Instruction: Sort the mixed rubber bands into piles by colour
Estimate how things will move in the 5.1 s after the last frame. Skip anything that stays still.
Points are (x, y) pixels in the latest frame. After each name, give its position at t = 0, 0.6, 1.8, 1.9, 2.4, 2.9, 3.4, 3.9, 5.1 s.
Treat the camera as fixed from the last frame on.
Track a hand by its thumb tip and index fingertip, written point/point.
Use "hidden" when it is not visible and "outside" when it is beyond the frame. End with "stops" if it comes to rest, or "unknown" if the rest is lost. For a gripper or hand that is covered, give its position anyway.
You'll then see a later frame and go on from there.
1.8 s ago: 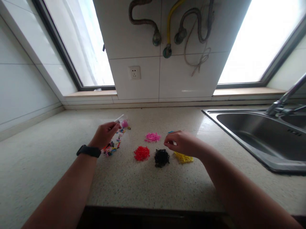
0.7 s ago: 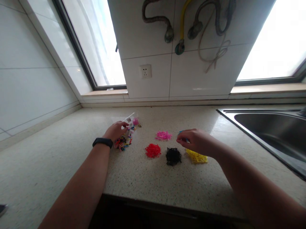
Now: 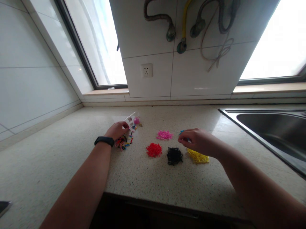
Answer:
pink rubber band: hidden (133, 126) (173, 131) (174, 133) (175, 135) (173, 127) (172, 127) (171, 128) (159, 135)
blue rubber band: hidden (134, 127) (175, 132) (176, 132) (177, 134) (192, 124) (189, 131) (192, 134) hidden
left hand: (129, 129)/(129, 129) (135, 126)/(134, 126) (174, 132)/(171, 133) (176, 134)/(173, 134) (177, 136)/(173, 136) (173, 132)/(171, 132) (171, 132)/(170, 132) (170, 132)/(168, 132) (158, 136)/(158, 136)
right hand: (181, 142)/(180, 144) (182, 141)/(180, 143) (179, 134)/(177, 136) (178, 134)/(177, 136) (177, 137)/(177, 137) (192, 124)/(189, 127) (190, 131)/(189, 132) (193, 133)/(192, 134) (192, 132)/(191, 133)

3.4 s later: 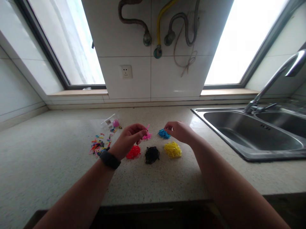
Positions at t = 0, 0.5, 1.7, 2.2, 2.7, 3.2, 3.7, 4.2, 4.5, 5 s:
pink rubber band: (148, 127) (147, 127) (138, 136) (138, 136) hidden hidden hidden hidden hidden hidden
left hand: (146, 132)/(146, 132) (146, 132)/(145, 132) (137, 137)/(138, 137) (137, 137)/(137, 137) (141, 136)/(141, 136) (146, 140)/(146, 142) (108, 120)/(110, 120) (94, 118)/(97, 118) (97, 118)/(99, 118) (99, 118)/(101, 119)
right hand: (166, 130)/(165, 130) (169, 131)/(169, 132) (168, 130)/(168, 131) (168, 131)/(168, 132) (162, 126)/(161, 131) (158, 130)/(158, 135) (154, 131)/(153, 134) (125, 127)/(125, 126) (121, 129)/(123, 127) (123, 127)/(124, 127)

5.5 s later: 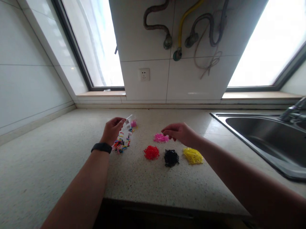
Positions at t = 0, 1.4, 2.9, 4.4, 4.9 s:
black rubber band: (163, 132) (180, 138) (173, 151) hidden hidden
yellow rubber band: (136, 127) hidden hidden (142, 123) (161, 127)
left hand: (125, 121)/(126, 121) (130, 124)/(129, 124) (131, 124)/(131, 125) (143, 123)/(142, 125) (158, 128)/(157, 128)
right hand: (163, 132)/(161, 133) (182, 137)/(180, 135) (174, 151)/(174, 152) (180, 143)/(180, 146) (182, 139)/(185, 142)

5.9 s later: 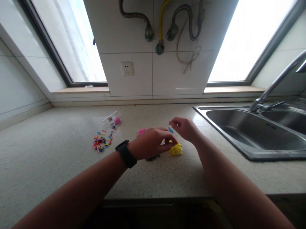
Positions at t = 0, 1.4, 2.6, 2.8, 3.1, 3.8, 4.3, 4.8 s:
blue rubber band: hidden hidden hidden hidden hidden (110, 133) (134, 125) (166, 122)
left hand: (174, 145)/(176, 145) (99, 116)/(100, 123) (99, 117)/(102, 123) (99, 116)/(102, 122) (99, 116)/(102, 122) (101, 116)/(104, 122) (103, 116)/(106, 123) (108, 118)/(110, 125)
right hand: (171, 123)/(171, 126) (175, 119)/(176, 123) (157, 127)/(156, 129) (138, 132)/(135, 132) (121, 138)/(117, 136) (112, 136)/(114, 135) (134, 127)/(135, 127) (165, 124)/(166, 123)

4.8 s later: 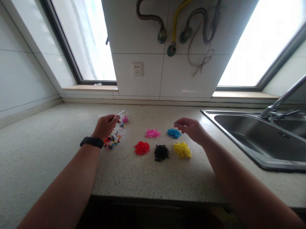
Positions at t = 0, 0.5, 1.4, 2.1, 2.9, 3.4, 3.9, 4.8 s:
blue rubber band: (175, 124) (172, 130) (172, 133) (178, 130) hidden hidden hidden hidden
left hand: (119, 117)/(119, 123) (120, 118)/(120, 124) (120, 118)/(120, 124) (116, 116)/(117, 122) (117, 116)/(118, 122) (117, 117)/(117, 122) (120, 125)/(122, 123) (121, 124)/(120, 125)
right hand: (175, 126)/(175, 126) (173, 133)/(173, 131) (173, 135)/(175, 133) (178, 130)/(179, 130) stops

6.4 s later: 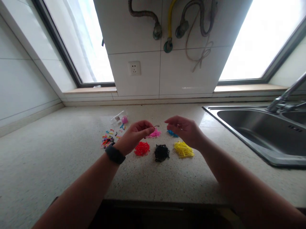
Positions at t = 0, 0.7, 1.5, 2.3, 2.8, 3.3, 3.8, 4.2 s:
pink rubber band: (154, 128) (159, 131) (156, 130) (147, 131) hidden hidden hidden hidden
black rubber band: (157, 126) (162, 126) (164, 124) (164, 125) (173, 119) (175, 123) (163, 144) (163, 146)
left hand: (154, 130)/(153, 131) (158, 132)/(156, 134) (154, 131)/(155, 132) (148, 131)/(148, 132) (145, 129)/(145, 131) stops
right hand: (167, 126)/(165, 124) (166, 127)/(165, 127) (169, 125)/(168, 125) (168, 126)/(167, 127) (175, 119)/(175, 122) (176, 122)/(175, 125) (166, 144)/(164, 145) (165, 146)/(165, 147)

